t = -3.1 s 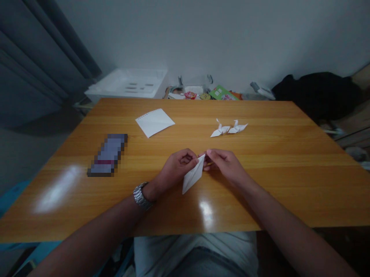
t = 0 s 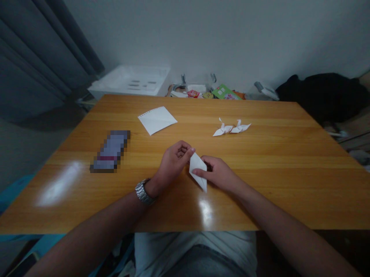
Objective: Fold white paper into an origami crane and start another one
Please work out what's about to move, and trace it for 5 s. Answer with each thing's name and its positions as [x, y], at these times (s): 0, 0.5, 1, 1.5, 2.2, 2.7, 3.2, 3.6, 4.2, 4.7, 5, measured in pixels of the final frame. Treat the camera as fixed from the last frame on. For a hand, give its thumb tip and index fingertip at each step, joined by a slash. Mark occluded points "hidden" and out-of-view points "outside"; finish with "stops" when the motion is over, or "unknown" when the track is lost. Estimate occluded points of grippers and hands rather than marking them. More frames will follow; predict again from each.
partly folded white origami paper: [198, 169] [199, 169] [199, 168] [202, 167] [202, 157] [200, 156] [200, 159] [198, 157] [202, 153] [200, 151] [198, 151]
left hand: [196, 149]/[190, 153] [196, 150]/[194, 156] [193, 147]/[191, 159] [197, 151]/[195, 153] [192, 153]/[192, 152] [199, 158]/[195, 155] [199, 162]/[198, 159] [199, 160]/[197, 154] [197, 163]/[202, 155] [200, 172]/[203, 159] [199, 172]/[204, 156]
right hand: [192, 172]/[197, 171] [193, 171]/[197, 169] [194, 171]/[200, 170] [196, 169]/[200, 168] [205, 157]/[206, 157] [208, 152]/[207, 152] [210, 150]/[209, 158] [209, 149]/[208, 155] [211, 149]/[211, 152] [203, 156]/[201, 143] [200, 164]/[200, 147]

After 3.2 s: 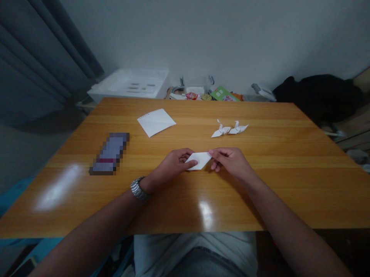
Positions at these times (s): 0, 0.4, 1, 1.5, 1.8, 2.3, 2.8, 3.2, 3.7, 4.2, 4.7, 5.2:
partly folded white origami paper: [198, 160] [197, 158] [201, 154] [199, 152] [197, 153] [200, 152] [202, 152] [198, 152] [198, 153] [197, 152] [197, 153] [198, 155]
left hand: [198, 163]/[196, 160] [197, 161]/[196, 156] [196, 164]/[201, 156] [199, 173]/[202, 160] [198, 173]/[203, 157] [200, 174]/[201, 157] [202, 174]/[203, 157] [200, 172]/[203, 157] [191, 170]/[190, 153] [188, 162]/[181, 150] [193, 160]/[196, 154] [194, 160]/[195, 155]
right hand: [209, 151]/[207, 159] [208, 150]/[207, 156] [210, 150]/[210, 153] [202, 158]/[200, 144] [198, 165]/[198, 148] [205, 165]/[206, 147] [212, 163]/[212, 143] [201, 168]/[200, 149] [200, 168]/[201, 150] [200, 167]/[201, 150] [201, 163]/[199, 151] [205, 160]/[200, 153]

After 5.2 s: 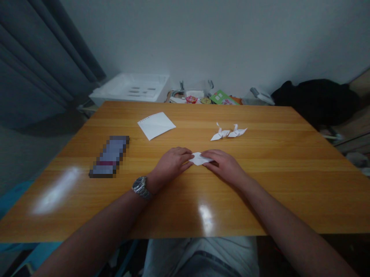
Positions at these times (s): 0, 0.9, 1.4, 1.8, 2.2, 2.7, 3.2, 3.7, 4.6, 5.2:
left hand: [193, 163]/[195, 158] [193, 159]/[195, 154] [195, 169]/[198, 159] [196, 170]/[199, 156] [197, 168]/[198, 161] [194, 169]/[193, 168] [193, 166]/[201, 164] [197, 172]/[199, 169] [197, 172]/[198, 170] [193, 166]/[196, 160]
right hand: [205, 163]/[200, 156] [206, 158]/[204, 155] [206, 159]/[202, 152] [208, 158]/[202, 152] [207, 161]/[202, 157] [205, 162]/[201, 162] [205, 174]/[198, 168] [204, 172]/[201, 172] [205, 170]/[204, 173] [204, 166]/[202, 168]

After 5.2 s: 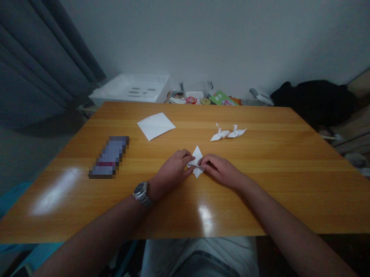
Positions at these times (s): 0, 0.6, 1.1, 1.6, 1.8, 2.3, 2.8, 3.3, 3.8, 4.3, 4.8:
left hand: [193, 167]/[195, 160] [194, 165]/[193, 163] [195, 161]/[192, 162] [191, 159]/[190, 160] [191, 157]/[192, 159] [192, 157]/[191, 158] [196, 149]/[193, 147] [194, 150]/[193, 147] [197, 153]/[195, 151] [196, 156]/[197, 157] [196, 159]/[197, 157]
right hand: [203, 166]/[201, 168] [203, 163]/[200, 166] [202, 160]/[202, 163] [202, 158]/[203, 162] [202, 159]/[204, 161] [201, 158]/[203, 160] [201, 159]/[202, 155] [202, 159]/[201, 152] [204, 157]/[200, 150] [201, 155]/[199, 154] [202, 160]/[198, 156]

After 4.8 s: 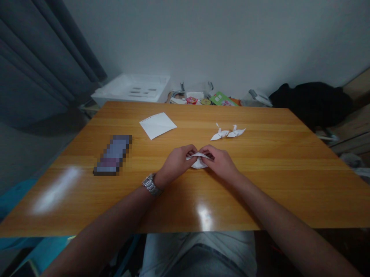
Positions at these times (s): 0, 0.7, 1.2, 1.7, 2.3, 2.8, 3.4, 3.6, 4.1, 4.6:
right hand: [202, 158]/[199, 154] [204, 162]/[200, 156] [206, 159]/[204, 156] [209, 158]/[206, 154] [205, 156]/[204, 156] [203, 159]/[203, 160] [205, 159]/[203, 160] [206, 158]/[204, 160] stops

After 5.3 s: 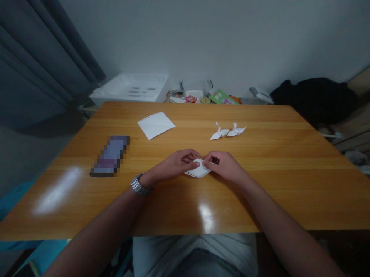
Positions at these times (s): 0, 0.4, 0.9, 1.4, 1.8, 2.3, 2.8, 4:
partly folded white origami paper: [198, 168] [199, 163] [203, 166] [203, 165] [203, 162] [203, 163] [203, 167] [203, 169]
left hand: [200, 165]/[201, 159] [194, 159]/[197, 156] [199, 158]/[195, 157] [198, 156]/[195, 155] [197, 153]/[193, 153] [197, 154]/[194, 152] [199, 158]/[198, 160] [199, 162]/[198, 162]
right hand: [204, 163]/[205, 166] [205, 162]/[204, 162] [202, 160]/[202, 165] [202, 160]/[200, 161] [203, 157]/[200, 156] [203, 157]/[199, 157] [204, 160]/[200, 163] [204, 163]/[202, 166]

